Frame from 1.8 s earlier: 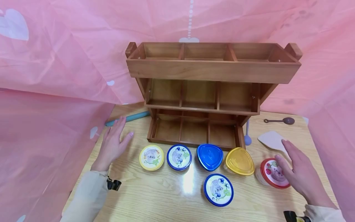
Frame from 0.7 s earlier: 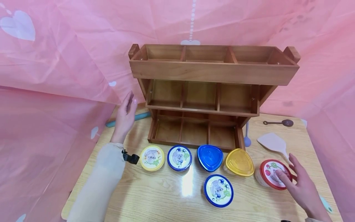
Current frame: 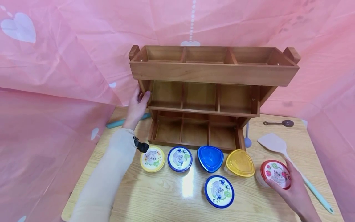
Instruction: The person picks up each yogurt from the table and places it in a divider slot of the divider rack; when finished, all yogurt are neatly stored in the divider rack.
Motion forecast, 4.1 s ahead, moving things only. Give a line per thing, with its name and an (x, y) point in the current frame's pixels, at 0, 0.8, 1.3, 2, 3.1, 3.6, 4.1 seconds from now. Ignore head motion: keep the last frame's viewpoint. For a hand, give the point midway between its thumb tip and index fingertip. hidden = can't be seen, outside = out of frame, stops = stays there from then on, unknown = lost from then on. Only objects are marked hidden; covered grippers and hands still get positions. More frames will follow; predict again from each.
round yogurt cup with red-rimmed lid: (275, 175) (274, 175) (274, 175) (274, 174) (280, 166) (277, 153) (268, 144)
right hand: (281, 168) (281, 171) (280, 172) (281, 171) (288, 162) (284, 150) (274, 141)

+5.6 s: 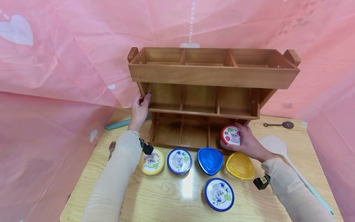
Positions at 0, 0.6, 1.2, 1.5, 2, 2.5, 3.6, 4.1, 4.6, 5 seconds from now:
round yogurt cup with red-rimmed lid: (232, 136) (227, 134) (225, 134) (225, 135) stops
triangular yogurt cup with yellow lid: (240, 166) (240, 166) (240, 166) (240, 166) (240, 166) (240, 166) (240, 165) (240, 165) (242, 164) (249, 162)
right hand: (236, 134) (231, 133) (229, 134) (230, 134) (238, 132) (248, 140) (248, 162) (247, 163) (249, 162) (258, 159)

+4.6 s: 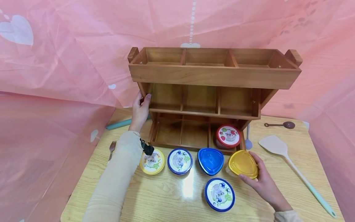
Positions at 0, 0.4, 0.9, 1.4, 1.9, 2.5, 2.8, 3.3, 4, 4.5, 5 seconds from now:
triangular yogurt cup with yellow lid: (243, 165) (250, 162) (251, 150) (238, 138) (230, 137) (219, 134) (215, 134) (209, 132) (205, 130) (200, 131) (197, 131)
right hand: (250, 162) (258, 160) (261, 149) (247, 137) (239, 135) (227, 133) (223, 132) (217, 131) (212, 128) (207, 129) (204, 129)

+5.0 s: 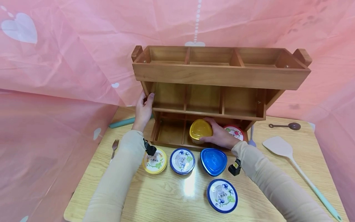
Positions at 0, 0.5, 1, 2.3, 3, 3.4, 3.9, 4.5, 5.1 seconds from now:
right hand: (207, 129) (206, 128) (206, 127) (236, 144) (231, 156) (224, 157) stops

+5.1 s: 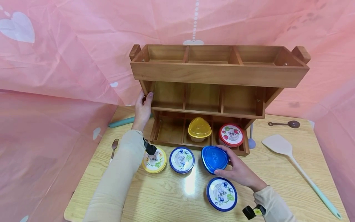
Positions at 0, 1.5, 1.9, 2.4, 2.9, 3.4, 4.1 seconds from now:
triangular yogurt cup with blue lid: (215, 159) (201, 148) (194, 139) (182, 133) (173, 128) (169, 125) (167, 124)
right hand: (221, 158) (210, 146) (203, 138) (189, 132) (180, 127) (175, 123) (174, 119)

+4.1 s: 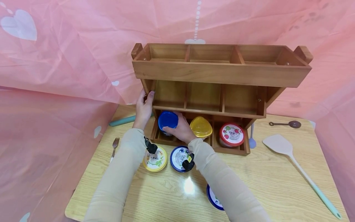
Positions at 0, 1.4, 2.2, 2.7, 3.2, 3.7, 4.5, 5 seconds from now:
round yogurt cup with blue-rimmed lid: (215, 198) (215, 198) (215, 198) (215, 198) (215, 198) (215, 198) (215, 198) (224, 192)
right hand: (174, 119) (175, 119) (179, 129) (198, 141) (219, 157) (228, 175) (226, 188) (225, 189)

